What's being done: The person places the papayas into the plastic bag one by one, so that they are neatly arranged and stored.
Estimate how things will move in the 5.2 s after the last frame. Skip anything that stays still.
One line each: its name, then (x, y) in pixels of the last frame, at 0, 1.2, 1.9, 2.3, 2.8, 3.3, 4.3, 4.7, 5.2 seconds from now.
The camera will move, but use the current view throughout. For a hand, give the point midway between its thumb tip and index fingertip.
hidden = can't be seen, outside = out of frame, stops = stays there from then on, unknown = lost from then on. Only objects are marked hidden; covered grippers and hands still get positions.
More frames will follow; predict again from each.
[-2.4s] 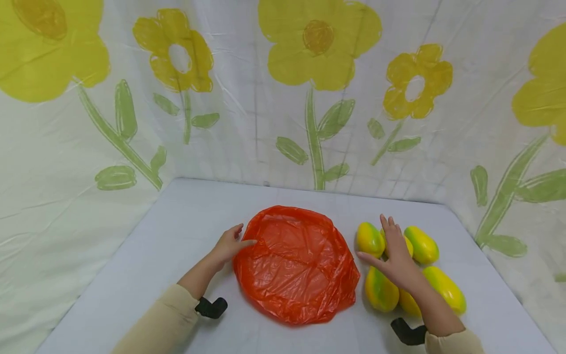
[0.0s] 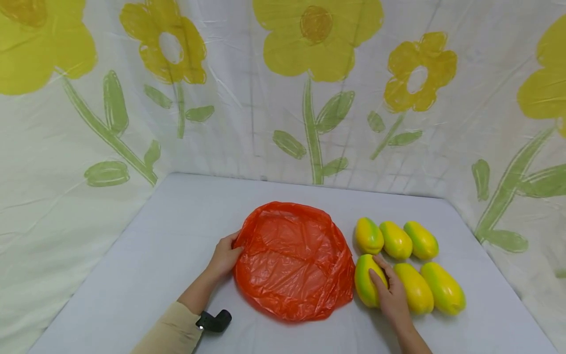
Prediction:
yellow-green papaya: (369, 280) (369, 278) (340, 240) (307, 221) (273, 220) (262, 227) (259, 229) (260, 229) (265, 230)
right hand: (368, 260) (371, 257) (343, 223) (312, 204) (277, 204) (269, 213) (266, 216) (267, 216) (271, 216)

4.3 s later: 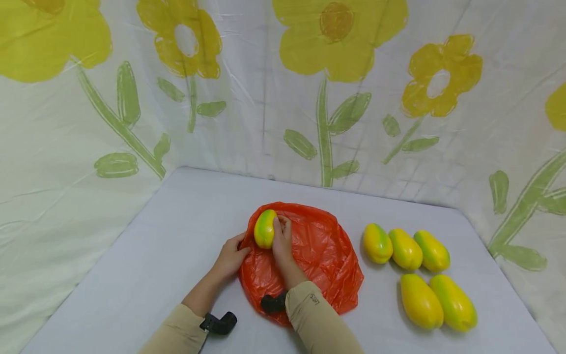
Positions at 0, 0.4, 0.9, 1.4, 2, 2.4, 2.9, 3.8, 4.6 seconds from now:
yellow-green papaya: (378, 243) (378, 243) (378, 243) (378, 243) (378, 243) (378, 243) (378, 243) (364, 242) (364, 241)
right hand: (273, 216) (274, 216) (279, 217) (317, 206) (358, 211) (381, 214) (380, 223) (363, 230) (374, 229)

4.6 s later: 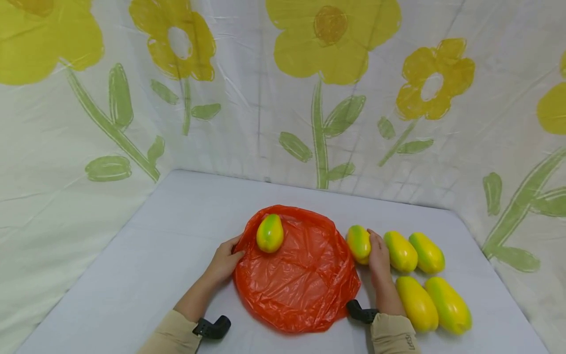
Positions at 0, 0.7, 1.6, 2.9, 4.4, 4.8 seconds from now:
yellow-green papaya: (359, 244) (364, 234) (309, 226) (284, 235) (295, 234) (295, 234)
right hand: (369, 231) (374, 223) (317, 214) (290, 221) (321, 217) (354, 223)

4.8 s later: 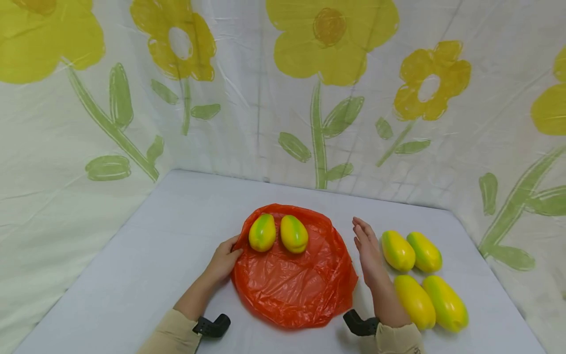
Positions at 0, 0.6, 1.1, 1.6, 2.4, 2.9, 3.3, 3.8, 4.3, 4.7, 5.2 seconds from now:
yellow-green papaya: (416, 302) (416, 302) (416, 302) (406, 300) (396, 296) (396, 296) (395, 295) (393, 286) (372, 255) (348, 240) (327, 235)
right hand: (352, 222) (407, 246) (427, 266) (411, 278) (404, 276) (405, 277) (403, 276) (400, 265) (379, 237) (354, 224) (331, 220)

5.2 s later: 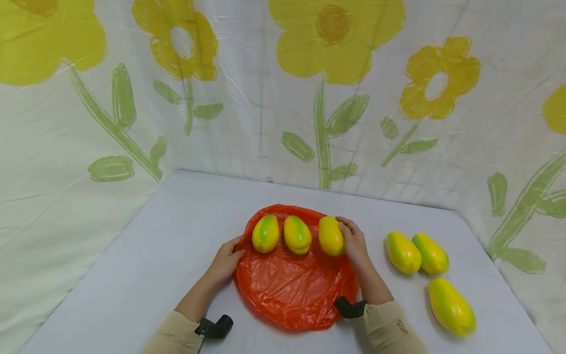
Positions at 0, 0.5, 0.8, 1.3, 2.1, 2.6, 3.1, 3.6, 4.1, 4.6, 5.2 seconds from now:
yellow-green papaya: (331, 236) (319, 236) stops
yellow-green papaya: (404, 253) (404, 253) (404, 253) (404, 253) (404, 253) (404, 253) (404, 253) (404, 253) (404, 253) (397, 252) (388, 249)
right hand: (335, 221) (323, 220) (320, 219) (319, 220) (318, 218) (326, 215) (359, 214) (410, 218) (415, 228) (405, 237) (390, 235)

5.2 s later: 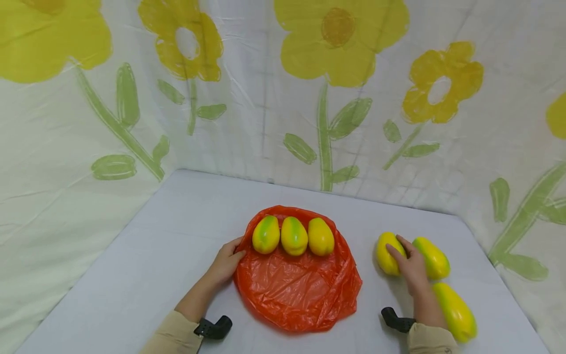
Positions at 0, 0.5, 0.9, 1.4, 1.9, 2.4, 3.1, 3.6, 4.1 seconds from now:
yellow-green papaya: (388, 253) (385, 252) (386, 252) (386, 248) (379, 241) (348, 240) (297, 255) (266, 269) (257, 278)
right hand: (391, 239) (397, 240) (399, 241) (398, 236) (392, 225) (357, 223) (304, 236) (275, 249) (264, 258)

